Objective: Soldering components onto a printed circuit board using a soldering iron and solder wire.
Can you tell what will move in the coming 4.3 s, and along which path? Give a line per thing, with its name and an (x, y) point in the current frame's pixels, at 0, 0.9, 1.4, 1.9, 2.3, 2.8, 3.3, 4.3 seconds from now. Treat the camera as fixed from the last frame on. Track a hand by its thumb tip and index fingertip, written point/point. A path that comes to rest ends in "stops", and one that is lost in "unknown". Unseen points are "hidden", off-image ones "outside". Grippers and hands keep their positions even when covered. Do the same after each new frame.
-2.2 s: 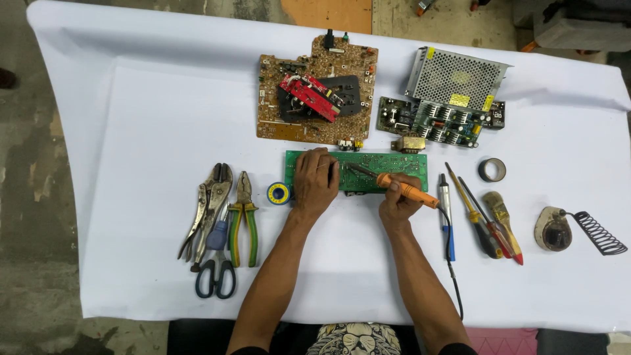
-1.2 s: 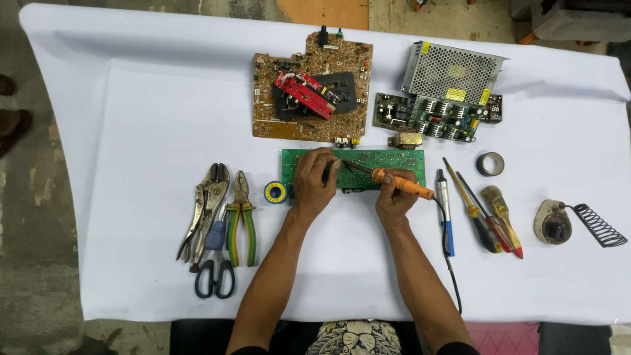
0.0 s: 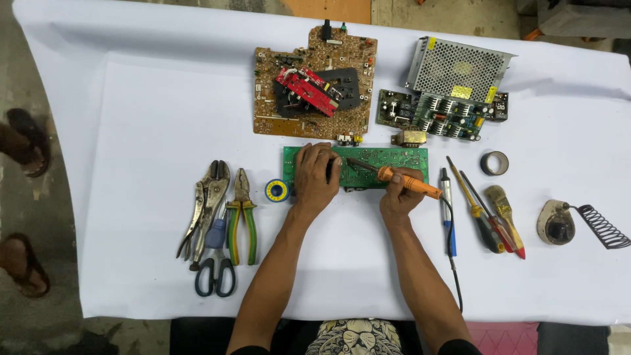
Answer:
orange-handled soldering iron: (394, 177) (393, 176) (389, 179) (384, 179) (379, 186) stops
right hand: (399, 172)/(396, 168) (399, 172)/(395, 168) (395, 176)/(392, 169) (387, 175)/(386, 170) (379, 185)/(379, 181) (386, 185)/(384, 180) (384, 185)/(382, 181) (381, 182)/(380, 178)

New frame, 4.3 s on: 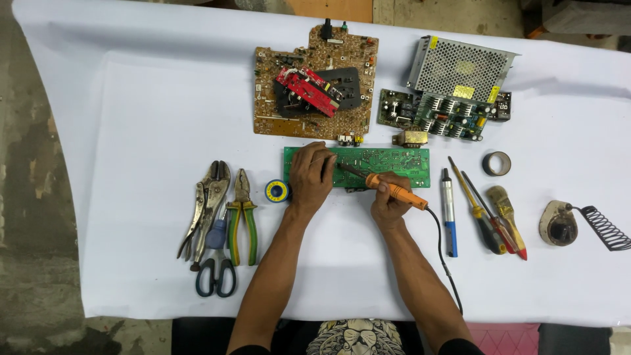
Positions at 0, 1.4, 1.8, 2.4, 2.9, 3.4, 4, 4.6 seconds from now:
orange-handled soldering iron: (382, 185) (380, 185) (379, 184) (380, 184) (379, 184) (381, 182) (386, 184) (415, 184)
left hand: (334, 154)/(331, 156) (334, 155)/(332, 155) (335, 155)/(331, 156) (335, 155)/(332, 155) (335, 156)/(332, 156) (331, 158)/(329, 162) (333, 161)/(332, 161) (338, 165)/(340, 166)
right hand: (383, 182)/(382, 179) (383, 182)/(383, 180) (380, 180)/(381, 178) (381, 181)/(382, 178) (380, 181)/(381, 179) (384, 180)/(385, 178) (388, 180)/(389, 177) (420, 178)/(408, 178)

